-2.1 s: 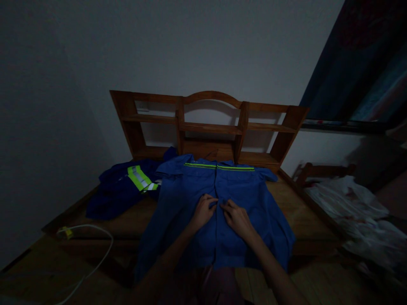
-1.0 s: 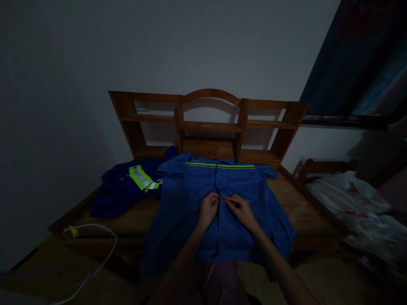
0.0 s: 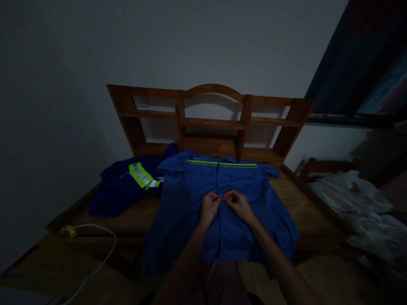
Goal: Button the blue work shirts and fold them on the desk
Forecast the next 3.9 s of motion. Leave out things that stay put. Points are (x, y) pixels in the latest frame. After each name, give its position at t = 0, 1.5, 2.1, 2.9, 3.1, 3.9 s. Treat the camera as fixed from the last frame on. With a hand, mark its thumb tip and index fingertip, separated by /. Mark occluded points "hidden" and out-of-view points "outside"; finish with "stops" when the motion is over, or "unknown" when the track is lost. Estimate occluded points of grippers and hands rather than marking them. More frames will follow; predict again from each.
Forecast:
left hand: (221, 198)/(219, 198) (223, 200)/(221, 196) (223, 199)/(222, 198) (166, 189)/(160, 186) (163, 198)/(157, 197) (174, 172)/(167, 163)
right hand: (225, 199)/(225, 197) (227, 195)/(227, 200) (227, 197)/(228, 196) (272, 195)/(277, 190) (277, 202)/(282, 201) (266, 181)/(270, 175)

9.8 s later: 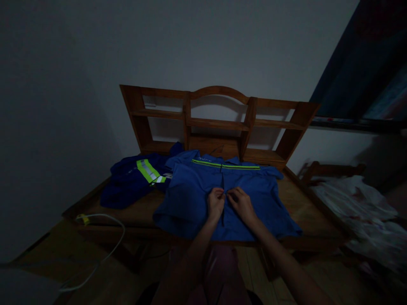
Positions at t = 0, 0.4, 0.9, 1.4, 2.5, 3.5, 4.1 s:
left hand: (224, 196)/(223, 191) (227, 194)/(223, 191) (227, 194)/(226, 193) (226, 193)/(225, 191) (218, 188)/(215, 190) (201, 191)/(199, 193) (202, 196)/(202, 195)
right hand: (231, 196)/(227, 194) (232, 191)/(230, 192) (232, 191)/(228, 191) (232, 189)/(229, 189) (245, 197)/(241, 193) (252, 202)/(247, 201) (251, 202)/(246, 201)

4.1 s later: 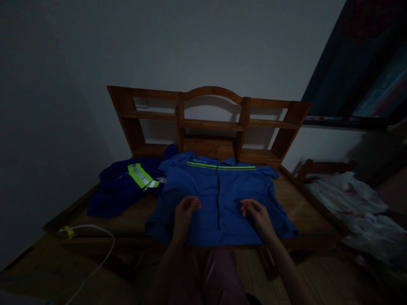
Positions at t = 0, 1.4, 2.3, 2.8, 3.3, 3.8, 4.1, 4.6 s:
left hand: (197, 200)/(197, 200) (205, 204)/(203, 208) (220, 220)/(226, 221) (226, 220)/(229, 219) (230, 222)/(229, 220) (226, 219)/(227, 220) (222, 220)/(227, 220) (225, 214)/(224, 212)
right hand: (247, 204)/(242, 203) (247, 205)/(242, 204) (233, 229)/(227, 230) (235, 230)/(230, 220) (240, 221)/(237, 218) (236, 217)/(233, 224) (230, 220)/(230, 221) (229, 217)/(229, 217)

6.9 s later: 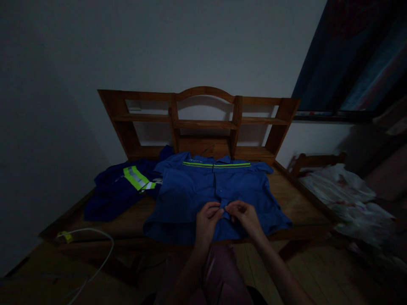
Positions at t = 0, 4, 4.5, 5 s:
blue work shirt with thin yellow stripes: (215, 195) hidden hidden (216, 215)

